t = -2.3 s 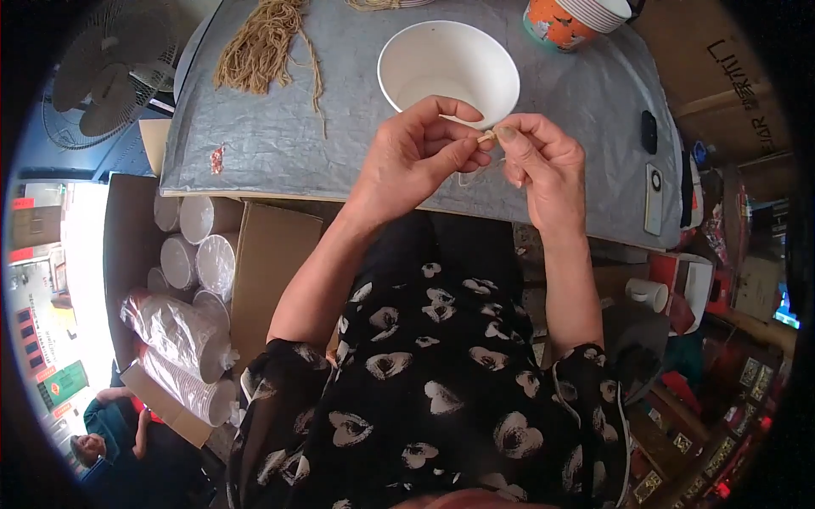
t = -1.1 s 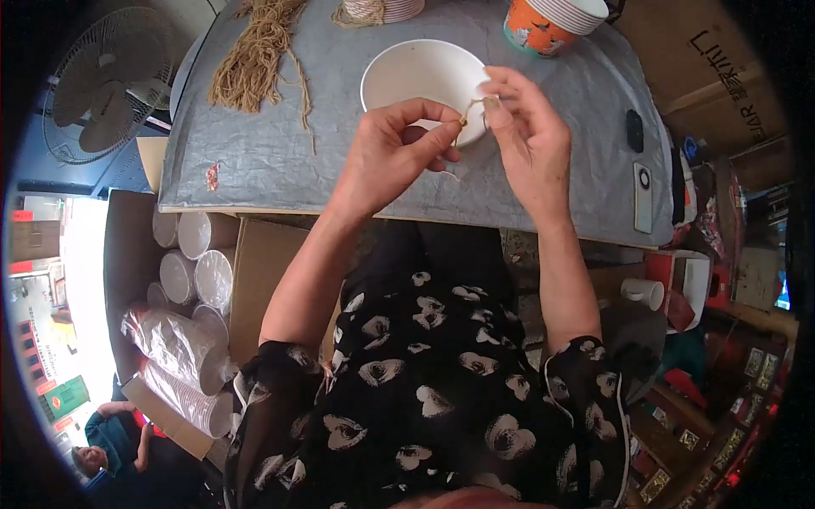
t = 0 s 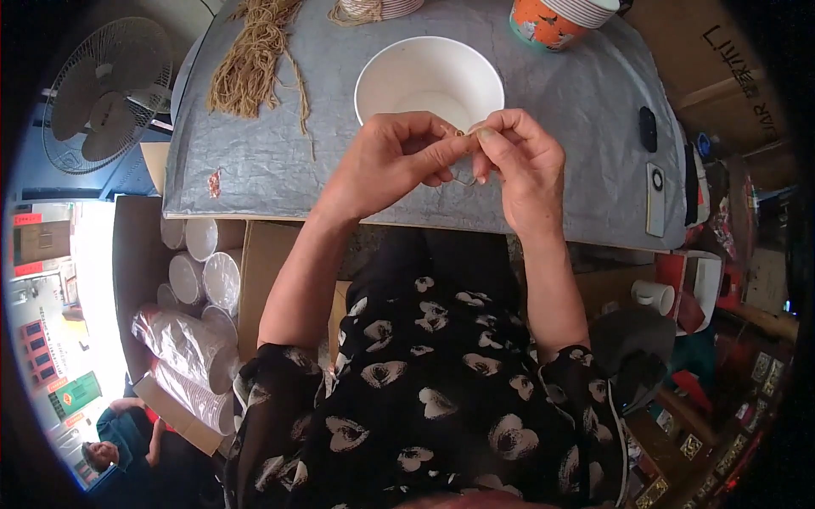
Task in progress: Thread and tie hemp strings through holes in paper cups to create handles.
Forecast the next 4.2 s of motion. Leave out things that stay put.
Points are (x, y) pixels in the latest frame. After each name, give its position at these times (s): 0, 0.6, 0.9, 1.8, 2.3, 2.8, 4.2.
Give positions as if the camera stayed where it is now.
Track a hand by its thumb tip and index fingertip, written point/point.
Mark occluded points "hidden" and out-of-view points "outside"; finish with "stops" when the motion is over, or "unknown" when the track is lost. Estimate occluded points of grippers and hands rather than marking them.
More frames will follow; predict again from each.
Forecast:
orange paper cup with white inside: (429, 89) (429, 89) (429, 89) (448, 99) (500, 83) (395, 55) (395, 55)
single hemp string: (463, 135) (463, 139) (455, 139) (444, 140) (504, 104) (443, 90) (466, 69)
left hand: (461, 142)/(458, 151) (454, 125)/(459, 130) (446, 123)/(452, 126) (394, 89)/(402, 98) (494, 99)/(502, 110) (438, 98)/(434, 105) (456, 66)/(460, 77)
right hand: (484, 132)/(478, 129) (473, 145)/(466, 145) (476, 147)/(463, 149) (514, 130)/(493, 136) (513, 129)/(512, 115) (459, 90)/(455, 88) (495, 48)/(489, 44)

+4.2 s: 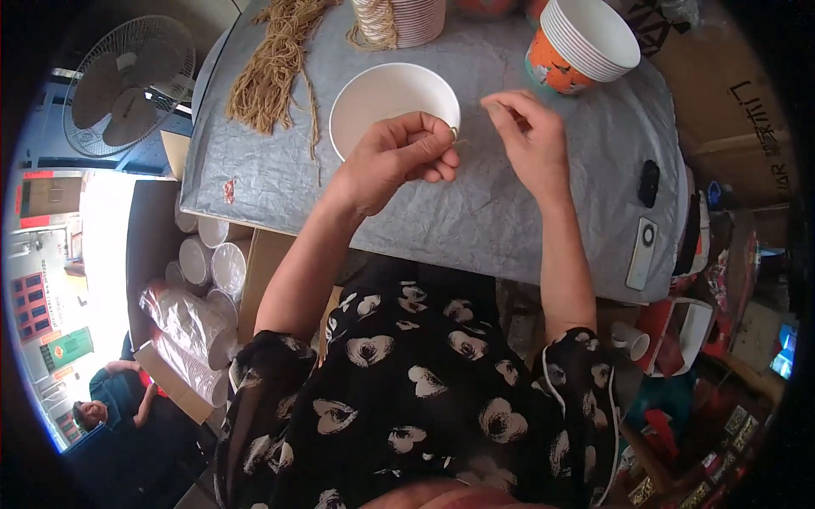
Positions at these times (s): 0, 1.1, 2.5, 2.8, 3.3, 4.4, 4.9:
single hemp string: (456, 136) (464, 191) (485, 178) (480, 185) (469, 182) (467, 160) (464, 171)
left hand: (446, 134)/(450, 142) (441, 161)/(450, 166) (467, 180)/(476, 182) (463, 187)/(468, 186) (459, 191)/(456, 176) (448, 172)/(453, 166) (452, 175)/(455, 171)
right hand: (494, 108)/(489, 102) (476, 201)/(481, 198) (507, 174)/(505, 178) (497, 165)/(492, 170) (478, 172)/(472, 180) (464, 185)/(469, 174) (473, 180)/(470, 179)

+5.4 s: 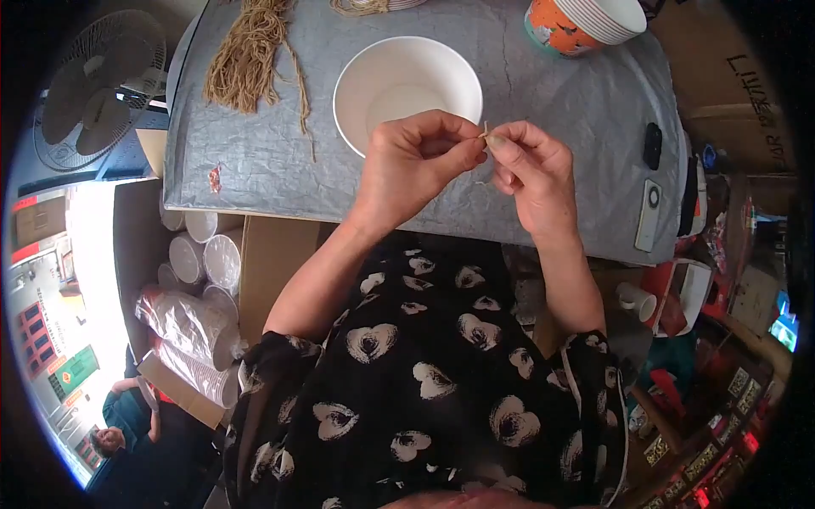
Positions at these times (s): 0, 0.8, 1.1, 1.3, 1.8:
single hemp string: (485, 135) (481, 152) (490, 155) (491, 153) (488, 145)

